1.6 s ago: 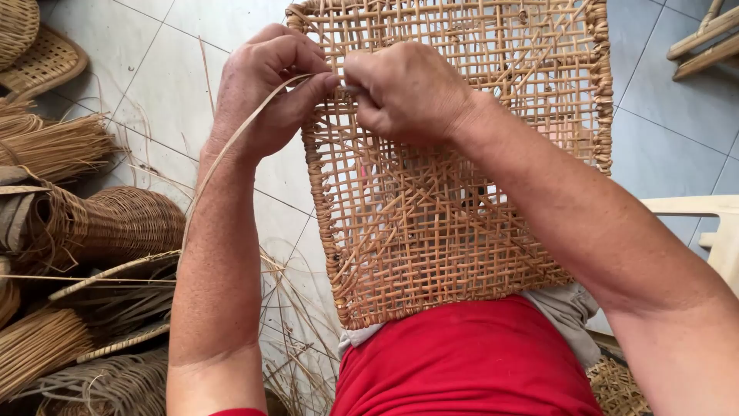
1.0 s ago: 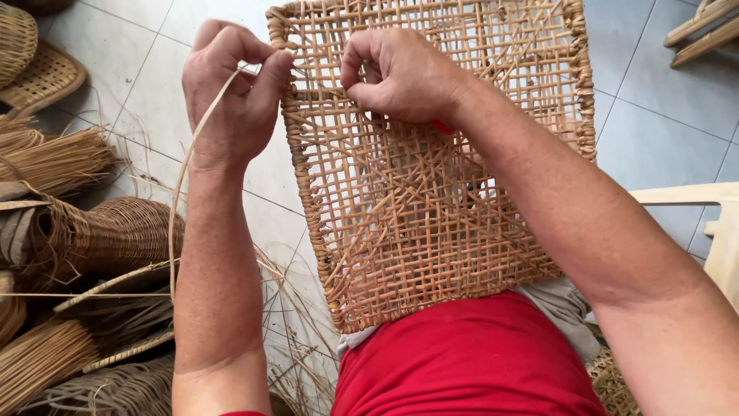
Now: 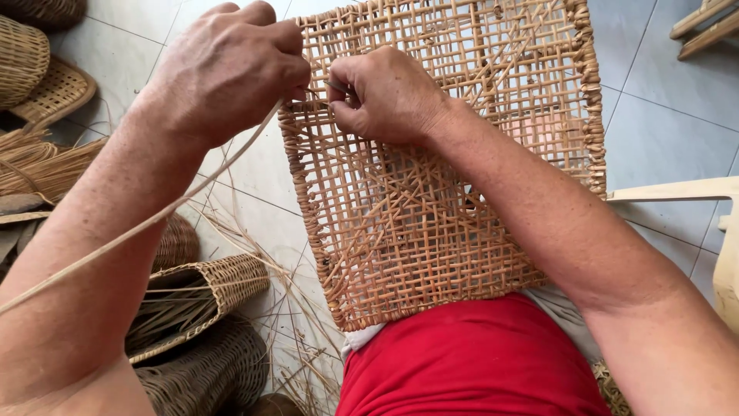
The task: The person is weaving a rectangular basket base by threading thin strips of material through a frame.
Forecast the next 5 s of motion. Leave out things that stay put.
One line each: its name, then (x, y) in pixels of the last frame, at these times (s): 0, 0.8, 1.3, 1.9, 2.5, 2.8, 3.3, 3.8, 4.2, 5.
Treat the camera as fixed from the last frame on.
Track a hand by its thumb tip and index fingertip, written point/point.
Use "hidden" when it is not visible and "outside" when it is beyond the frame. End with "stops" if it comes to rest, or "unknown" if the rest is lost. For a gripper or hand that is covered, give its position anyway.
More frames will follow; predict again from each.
long thin rattan strip: (173, 208) (144, 144) (108, 13) (128, 88) (151, 140) (143, 95) (142, 31) (175, 51) (148, 37) (154, 65)
red-handled scissors: hidden hidden hidden hidden (431, 130) (428, 140) (420, 151) (431, 113) (423, 144) (418, 148)
left hand: (287, 74)/(289, 77) (311, 70)/(297, 79) (310, 73)/(291, 74) (297, 95)/(294, 98) (302, 95)/(284, 98) (306, 84)/(284, 91) (304, 80)/(283, 89) (313, 88)/(287, 97) (305, 77)/(293, 87) (276, 67)/(265, 82)
right hand: (349, 101)/(348, 106) (340, 97)/(351, 104) (347, 108)/(351, 105) (334, 83)/(354, 102) (353, 94)/(347, 97) (349, 90)/(344, 89) (355, 86)/(358, 99) (353, 114)/(355, 113) (345, 106)/(349, 108) (342, 112)/(352, 110)

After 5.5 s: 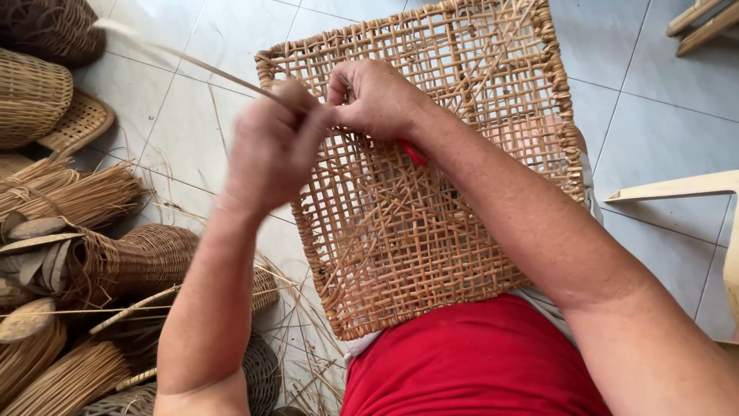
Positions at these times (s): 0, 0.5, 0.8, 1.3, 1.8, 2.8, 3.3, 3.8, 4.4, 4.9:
long thin rattan strip: (196, 62) (155, 50) (181, 80) (144, 77) (236, 103) (198, 124) (137, 99) (227, 80) (195, 78) (168, 71)
red-handled scissors: (410, 150) (416, 151) (417, 153) (406, 177) (401, 186) (399, 162) (392, 133) (377, 145) (406, 146) (425, 180)
left hand: (328, 111)/(314, 130) (256, 71)/(248, 97) (325, 137)/(320, 144) (235, 78)/(228, 91) (254, 93)/(243, 84) (218, 120)/(190, 97) (222, 145)/(213, 129) (247, 99)/(249, 98) (219, 86)/(226, 84) (188, 71)/(194, 71)
right hand: (325, 120)/(339, 109) (347, 123)/(340, 116) (339, 125)/(340, 113) (358, 121)/(341, 98) (343, 127)/(310, 115) (307, 121)/(291, 114) (282, 137)/(292, 142) (284, 115)/(288, 116) (316, 115)/(307, 108) (337, 121)/(311, 122)

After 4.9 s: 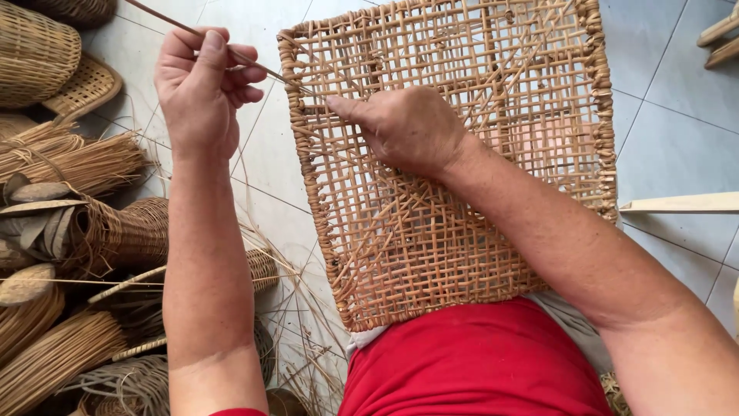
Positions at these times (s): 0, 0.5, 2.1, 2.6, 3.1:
rectangular woven basket base: (455, 159) (454, 162) (586, 158) (557, 156) (590, 156)
long thin rattan strip: (191, 31) (189, 49) (308, 45) (283, 46) outside
red-handled scissors: (454, 176) (478, 223) hidden hidden outside
left hand: (212, 34)/(218, 34) (213, 54)/(222, 52) (378, 94)/(384, 81) (376, 86)/(384, 79) (304, 14)/(317, 9)
right hand: (363, 105)/(335, 102) (459, 126)/(463, 73) unknown

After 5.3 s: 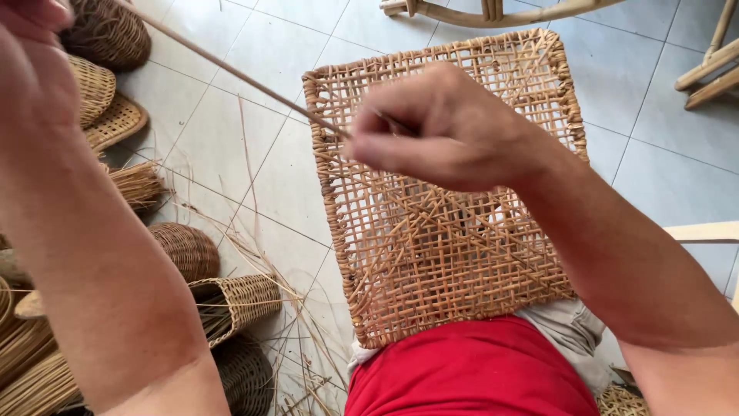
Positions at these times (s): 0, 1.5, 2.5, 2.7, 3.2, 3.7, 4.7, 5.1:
long thin rattan strip: (225, 67) (571, 232) (587, 405) outside (517, 289) (489, 360) (499, 78) (419, 224)
red-handled scissors: hidden hidden hidden hidden hidden hidden (478, 184) (458, 186)
left hand: outside (311, 119)/(321, 87) (301, 258)/(305, 258) (304, 246)/(308, 250) (387, 220)/(381, 236) (400, 254)/(401, 274) (381, 173)/(384, 127) (414, 223)/(411, 185)
right hand: (357, 158)/(379, 170) (486, 234)/(479, 224) (529, 410)/(511, 399) outside/(505, 391) (419, 218)/(402, 218) (414, 262)/(402, 270) (418, 131)/(421, 125) (388, 142)/(393, 137)

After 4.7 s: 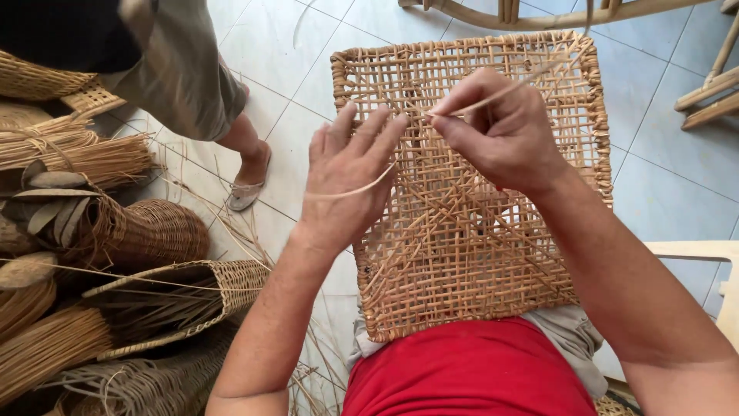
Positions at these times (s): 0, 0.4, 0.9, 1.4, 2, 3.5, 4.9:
long thin rattan strip: (531, 76) (428, 221) (541, 200) (642, 143) (561, 97) (608, 155) (353, 206)
red-handled scissors: (497, 185) (472, 185) (475, 171) (472, 179) (533, 188) (468, 179) hidden
left hand: (391, 165)/(400, 117) (421, 219)/(422, 180) (424, 211)/(437, 188) (379, 116)/(373, 126) (387, 143)/(400, 87) (414, 203)/(420, 159) (362, 113)/(360, 106)
right hand: (439, 124)/(444, 118) (403, 133)/(410, 129) (428, 105)/(442, 108) (423, 113)/(437, 104) (480, 137)/(488, 125) (408, 122)/(411, 119) (385, 141)/(390, 146)

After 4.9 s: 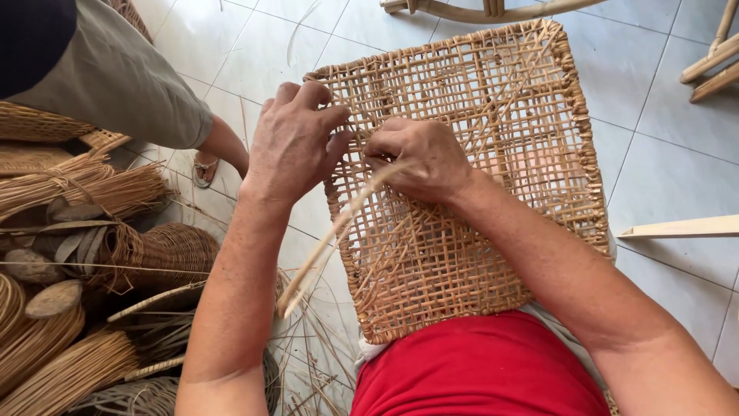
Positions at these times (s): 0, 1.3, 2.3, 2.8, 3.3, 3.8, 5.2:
rectangular woven basket base: (460, 179) (460, 188) (457, 187) (454, 189) (452, 190) (451, 192) (459, 187)
long thin rattan strip: (341, 220) (409, 126) (282, 35) (272, 28) (209, 45) (289, 32) (311, 62)
red-handled scissors: hidden hidden (456, 174) (457, 171) (452, 177) (439, 183) (431, 181)
left hand: (340, 130)/(339, 123) (263, 94)/(238, 67) (289, 91)/(261, 73) (301, 66)/(297, 45) outside (303, 69)/(306, 63) (336, 119)/(335, 107)
right hand: (364, 154)/(371, 159) (393, 156)/(369, 119) (381, 140)/(367, 132) (374, 141)/(356, 134) (385, 138)/(352, 143) (359, 161)/(355, 146) (358, 145)/(363, 144)

